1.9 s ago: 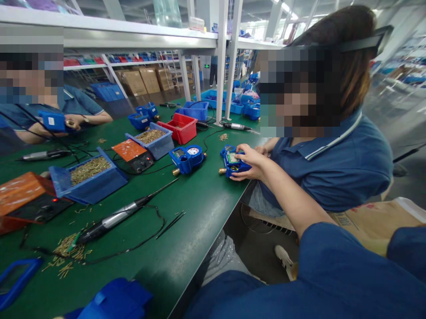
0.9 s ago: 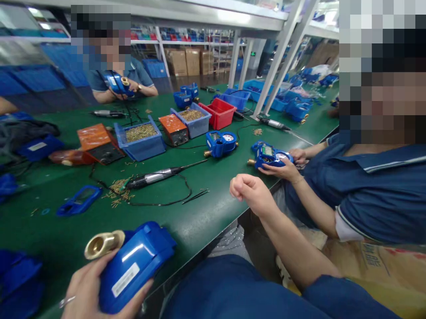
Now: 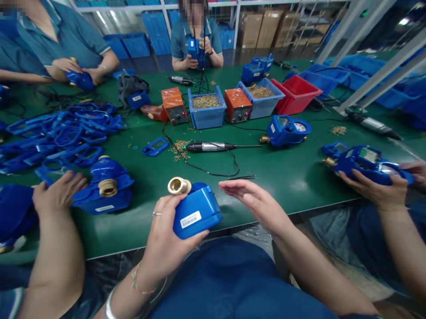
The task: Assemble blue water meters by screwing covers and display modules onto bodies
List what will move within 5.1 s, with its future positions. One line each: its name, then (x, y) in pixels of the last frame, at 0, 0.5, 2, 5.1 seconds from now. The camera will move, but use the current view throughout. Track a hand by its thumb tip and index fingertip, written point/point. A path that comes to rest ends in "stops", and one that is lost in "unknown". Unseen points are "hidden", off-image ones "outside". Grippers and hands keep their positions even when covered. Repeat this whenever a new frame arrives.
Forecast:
blue water meter with brass fittings: (195, 208) (197, 213) (185, 186) (185, 197)
left hand: (203, 226)/(186, 197) (209, 230)/(191, 202) (202, 210)/(200, 196) (187, 171)/(190, 168)
right hand: (244, 194)/(228, 183) (208, 221)/(203, 195) (205, 184)/(201, 180) (203, 200)/(204, 175)

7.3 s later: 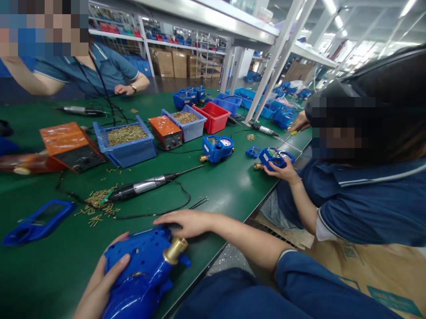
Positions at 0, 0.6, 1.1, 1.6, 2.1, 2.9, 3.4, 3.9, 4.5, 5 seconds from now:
blue water meter with brass fittings: (142, 273) (140, 280) (140, 281) (142, 279) (142, 279) (141, 278) (138, 281) (140, 289) (140, 291) (138, 279)
small brass screw: hidden hidden hidden hidden hidden (109, 223) (94, 254) hidden hidden (112, 242)
left hand: (132, 245)/(126, 232) (122, 260)/(122, 240) (122, 260)/(121, 237) (121, 260)/(122, 237) (123, 260)/(123, 237) (122, 259)/(122, 238) (121, 262)/(121, 236) (115, 259)/(123, 240) stops
right hand: (173, 234)/(155, 224) (132, 209)/(125, 211) (122, 216)/(127, 208) (101, 238)/(108, 239) (108, 250)/(110, 250) (114, 219)/(113, 223) (101, 246)/(98, 254) (101, 289)/(101, 295) (96, 297)/(102, 294) (113, 245)/(120, 243)

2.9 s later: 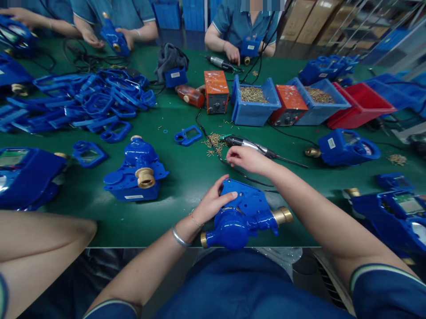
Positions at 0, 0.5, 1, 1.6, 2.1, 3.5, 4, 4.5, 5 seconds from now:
blue water meter with brass fittings: (240, 214) (240, 215) (240, 222) (239, 223) (240, 214) (230, 210) (226, 214) (230, 216) (234, 219)
small brass screw: (226, 159) (231, 177) hidden hidden (252, 179) hidden hidden hidden hidden
left hand: (238, 193)/(230, 176) (238, 194)/(233, 175) (232, 189)/(235, 179) (231, 189)/(235, 178) (233, 189)/(234, 179) (217, 192)/(214, 180) (220, 193)/(219, 185) unknown
right hand: (231, 159)/(228, 161) (237, 175)/(232, 179) (230, 203)/(227, 206) (224, 205)/(224, 205) (255, 181)/(254, 183) (262, 239)/(265, 234) (244, 244)/(233, 232) (261, 212)/(257, 212) (262, 208)/(256, 205)

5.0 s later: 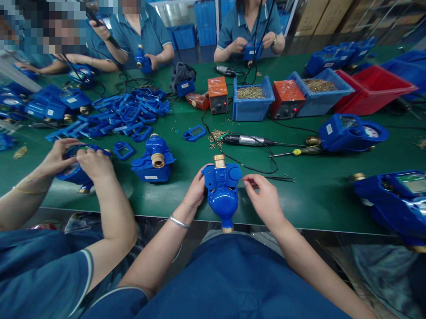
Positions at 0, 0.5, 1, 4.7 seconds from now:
left hand: (212, 168)/(214, 165) (135, 154)/(138, 145) (215, 177)/(213, 166) unknown
right hand: (247, 183)/(243, 182) (218, 209)/(231, 180) (218, 213)/(218, 181) (239, 178)/(235, 172)

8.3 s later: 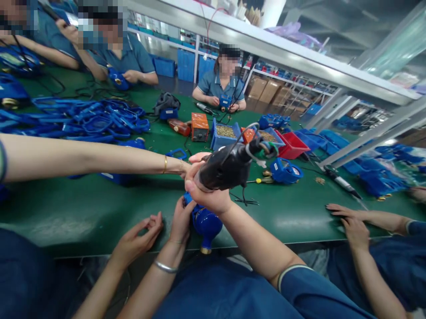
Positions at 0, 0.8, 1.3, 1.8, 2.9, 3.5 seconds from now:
blue water meter with brass fittings: (205, 221) (207, 211) (206, 210) (208, 210) (201, 211) (203, 213)
black and silver electric screwdriver: (220, 171) (235, 179) (239, 180) (246, 181) (239, 179) (300, 181)
left hand: (149, 228)/(162, 226) (148, 223)/(149, 216) (152, 221)/(150, 215) (147, 223)/(158, 226) (146, 223)/(150, 216) (146, 222)/(153, 216)

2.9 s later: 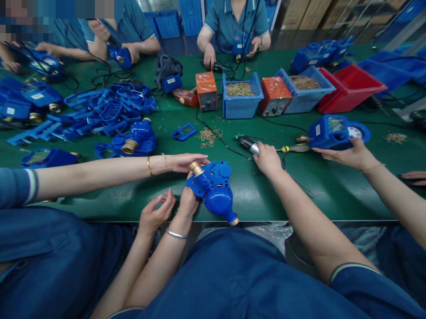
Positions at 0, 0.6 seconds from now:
black and silver electric screwdriver: (257, 151) (351, 147)

